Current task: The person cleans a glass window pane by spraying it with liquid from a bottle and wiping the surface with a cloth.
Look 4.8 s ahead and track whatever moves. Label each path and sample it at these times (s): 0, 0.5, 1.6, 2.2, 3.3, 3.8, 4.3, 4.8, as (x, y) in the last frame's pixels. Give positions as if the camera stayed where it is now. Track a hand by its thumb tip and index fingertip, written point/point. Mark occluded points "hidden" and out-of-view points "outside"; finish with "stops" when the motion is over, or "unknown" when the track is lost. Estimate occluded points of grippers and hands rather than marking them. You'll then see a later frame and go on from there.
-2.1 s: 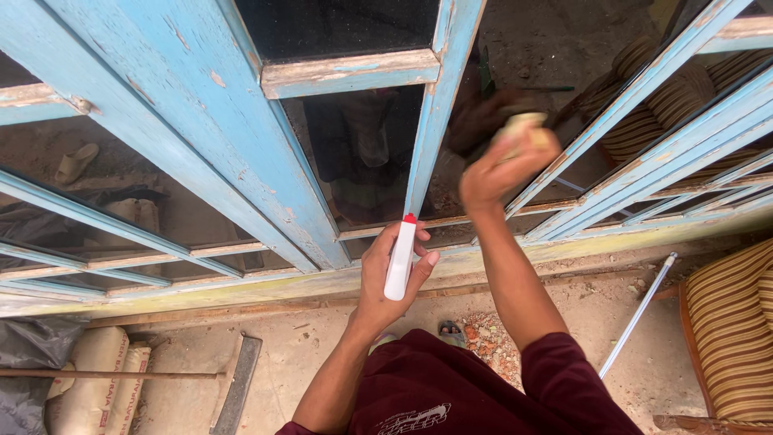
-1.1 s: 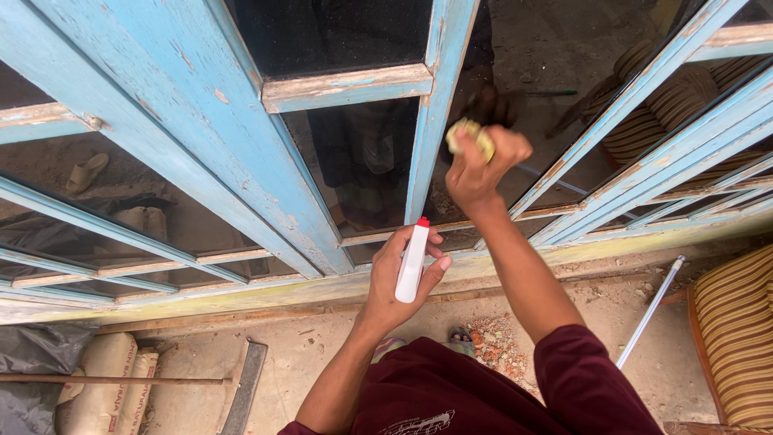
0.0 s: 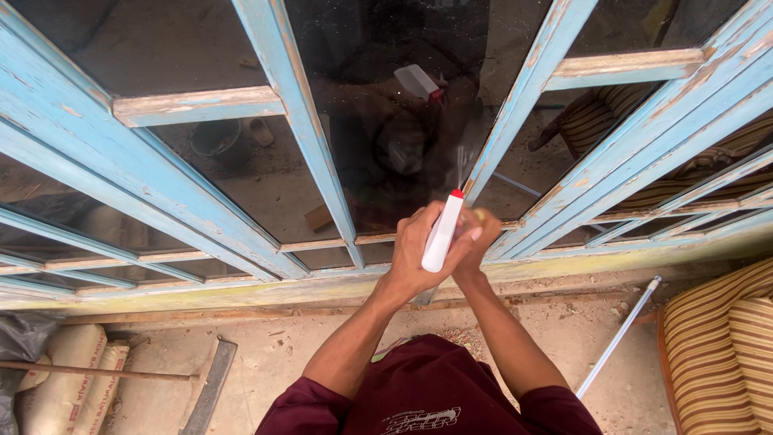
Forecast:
clear spray bottle with white trigger head and red nozzle: (441, 236) (452, 234) (311, 237) (262, 244) (240, 253) (230, 257) (235, 262) (310, 264)
yellow cloth: (470, 219) (446, 191) (335, 173) (342, 149) (413, 160) (326, 178) (327, 213) (412, 204)
left hand: (476, 234)/(458, 217) (495, 231)/(465, 196) (353, 226)/(327, 196) (300, 235)/(283, 202) (277, 255)/(266, 220) (264, 257)/(255, 223) (270, 262)/(258, 228) (344, 263)/(333, 233)
right hand: (450, 219)/(462, 210) (446, 180)/(451, 169) (335, 175)/(332, 159) (333, 157)/(330, 147) (418, 159)/(425, 157) (328, 176)/(318, 171) (322, 207)/(322, 209) (414, 202)/(420, 197)

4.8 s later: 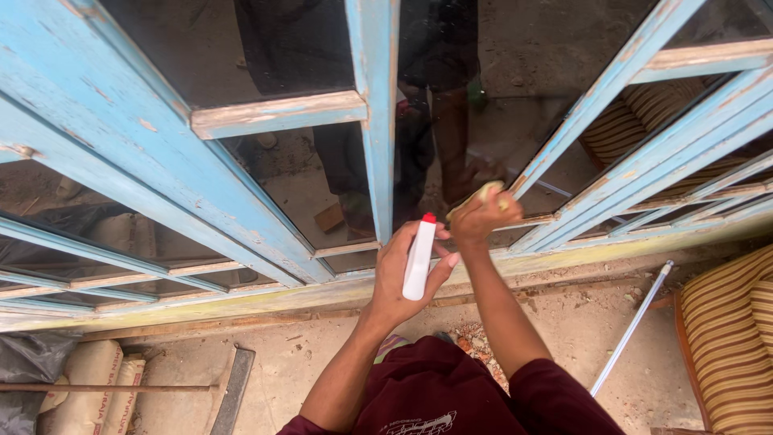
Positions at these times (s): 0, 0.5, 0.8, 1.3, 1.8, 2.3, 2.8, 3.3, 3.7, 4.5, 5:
clear spray bottle with white trigger head and red nozzle: (419, 261) (487, 235) (453, 225) (406, 237) (362, 257) (320, 276) (316, 290) (326, 291) (372, 274) (439, 233) (459, 240)
yellow cloth: (483, 196) (551, 135) (474, 190) (437, 186) (436, 163) (480, 145) (481, 136) (443, 181) (395, 187) (528, 158) (527, 162)
left hand: (456, 258)/(440, 228) (528, 243)/(509, 214) (494, 224)/(465, 186) (445, 226)/(419, 198) (399, 250)/(378, 218) (356, 276)/(339, 242) (347, 289)/(338, 257) (358, 292)/(350, 257) (406, 274)/(393, 241) (470, 221)/(448, 194) (491, 235)/(474, 204)
right hand: (484, 193)/(493, 188) (546, 145)/(567, 131) (466, 186)/(467, 185) (429, 182)/(428, 176) (436, 155)/(438, 149) (460, 142)/(488, 138) (470, 136)/(483, 130) (445, 172)/(459, 161) (388, 181)/(381, 182) (519, 163)/(537, 152) (521, 165)/(537, 155)

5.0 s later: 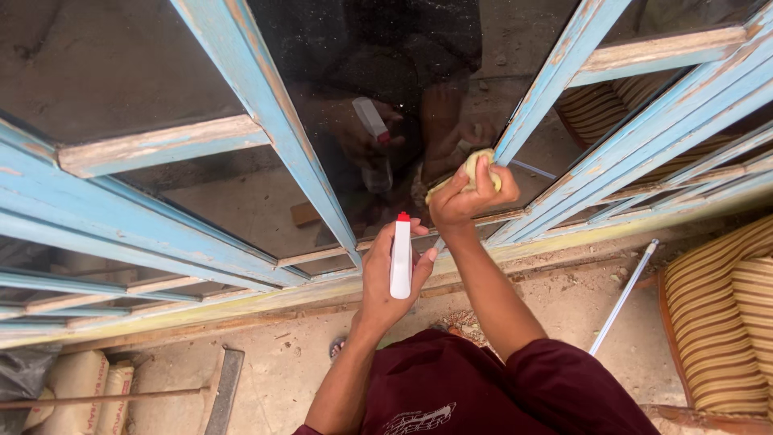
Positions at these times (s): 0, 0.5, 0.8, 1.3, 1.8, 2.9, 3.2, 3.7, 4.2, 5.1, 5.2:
clear spray bottle with white trigger head and red nozzle: (401, 260) (290, 293) (251, 318) (255, 315) (259, 298) (296, 285) (342, 277) (395, 278) (402, 276) (407, 284) (406, 288)
yellow cloth: (473, 170) (409, 217) (393, 236) (381, 246) (384, 251) (364, 224) (379, 240) (408, 219) (398, 212) (383, 248) (387, 245)
left hand: (433, 252)/(414, 222) (323, 298)/(314, 264) (282, 326)/(279, 285) (286, 325)/(286, 286) (288, 302)/(285, 267) (329, 272)/(309, 241) (374, 260)/(349, 233) (425, 261)/(397, 238) (438, 261)/(410, 240) (373, 260)/(385, 229) (378, 248)/(395, 233)
right hand: (469, 172)/(481, 163) (395, 220)/(413, 217) (390, 236)/(398, 234) (421, 241)/(421, 243) (397, 246)/(397, 252) (361, 215)/(353, 222) (374, 251)/(367, 239) (411, 219)/(400, 217) (398, 215)/(385, 211) (389, 284)/(384, 260) (383, 291)/(379, 269)

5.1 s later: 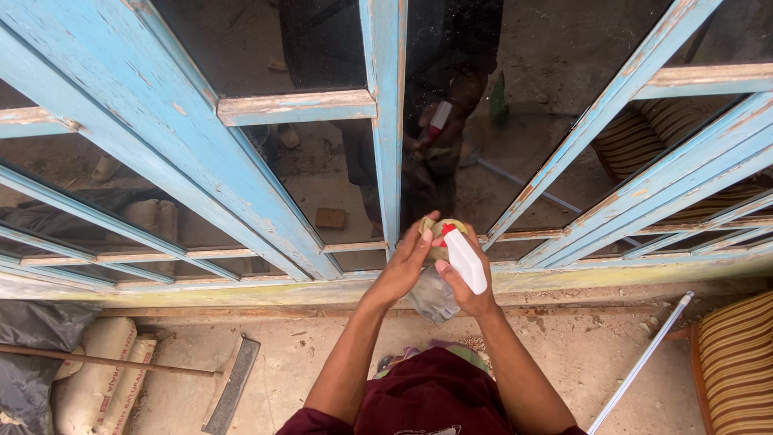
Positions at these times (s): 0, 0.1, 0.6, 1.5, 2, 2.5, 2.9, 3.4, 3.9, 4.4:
clear spray bottle with white trigger head and red nozzle: (457, 266) (456, 269) (517, 223) (579, 225) (570, 234) (534, 241) (506, 246) (496, 253) (509, 262) (535, 260)
yellow cloth: (437, 230) (441, 228) (450, 178) (505, 149) (473, 143) (514, 149) (548, 128) (550, 122) (541, 170) (532, 183)
left hand: (428, 238)/(438, 215) (430, 230)/(444, 222) (438, 178)/(415, 165) (504, 150)/(508, 143) (468, 145)/(472, 141) (500, 148)/(513, 138) (537, 134)/(543, 109) (541, 134)/(547, 112) (537, 173)/(546, 157) (520, 188)/(532, 175)
right hand: (440, 262)/(436, 240) (434, 268)/(433, 246) (498, 200)/(492, 197) (561, 213)/(551, 202) (550, 223)/(541, 211) (514, 232)/(507, 218) (486, 235)/(484, 222) (478, 237)/(479, 223) (495, 240)/(499, 224) (519, 239)/(522, 223)

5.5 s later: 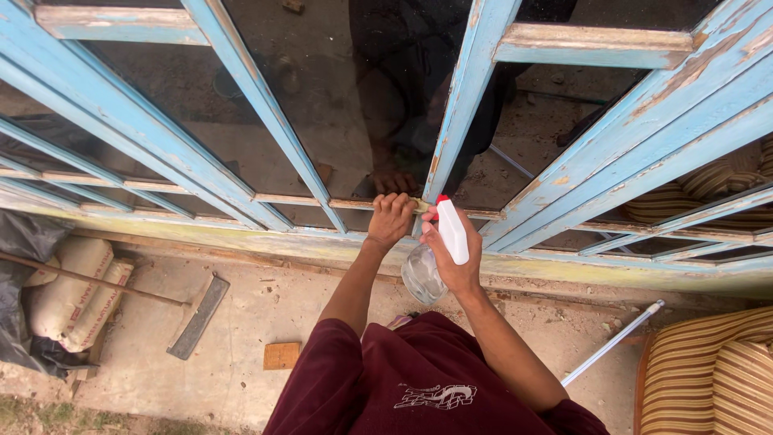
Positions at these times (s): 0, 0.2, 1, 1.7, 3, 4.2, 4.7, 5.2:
clear spray bottle with white trigger head and red nozzle: (446, 242) (439, 251) (336, 227) (254, 194) (176, 207) (221, 217) (251, 221) (239, 222)
yellow cloth: (418, 205) (410, 208) (352, 193) (304, 117) (222, 75) (342, 182) (360, 152) (329, 155)
left hand: (409, 211)/(413, 202) (413, 217)/(409, 203) (351, 253)/(324, 186) (293, 195)/(276, 158) (213, 218)/(196, 169) (261, 222)/(237, 182) (290, 221)/(270, 183) (276, 216)/(256, 184)
right hand: (425, 226)/(429, 209) (418, 235)/(425, 218) (332, 264)/(339, 203) (268, 125)/(276, 114) (225, 84)/(210, 76) (335, 188)/(326, 179) (367, 151)/(366, 149) (334, 155)/(324, 151)

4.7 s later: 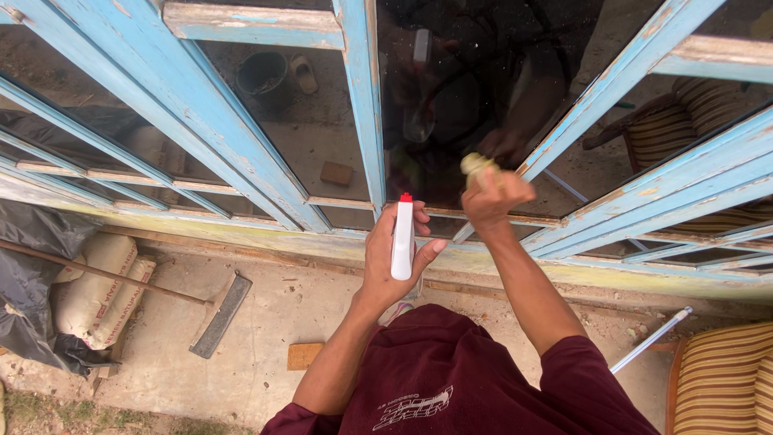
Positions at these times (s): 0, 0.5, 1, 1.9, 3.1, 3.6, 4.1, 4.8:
clear spray bottle with white trigger head and red nozzle: (402, 242) (385, 242) (362, 246) (361, 241) (321, 270) (329, 268) (312, 262) (298, 257)
yellow cloth: (479, 169) (445, 170) (416, 196) (469, 117) (497, 134) (533, 93) (485, 79) (377, 181)
left hand: (448, 243)/(420, 203) (427, 238)/(400, 203) (403, 240)/(378, 206) (404, 241)/(383, 204) (360, 281)/(350, 236) (366, 281)/(361, 235) (349, 269)/(339, 226) (337, 254)/(319, 217)
right hand: (483, 167)/(490, 167) (446, 171)/(444, 168) (426, 203)/(421, 192) (472, 126)/(484, 109) (499, 139)/(520, 130) (512, 103)/(534, 93) (460, 87)/(477, 73) (373, 185)/(366, 178)

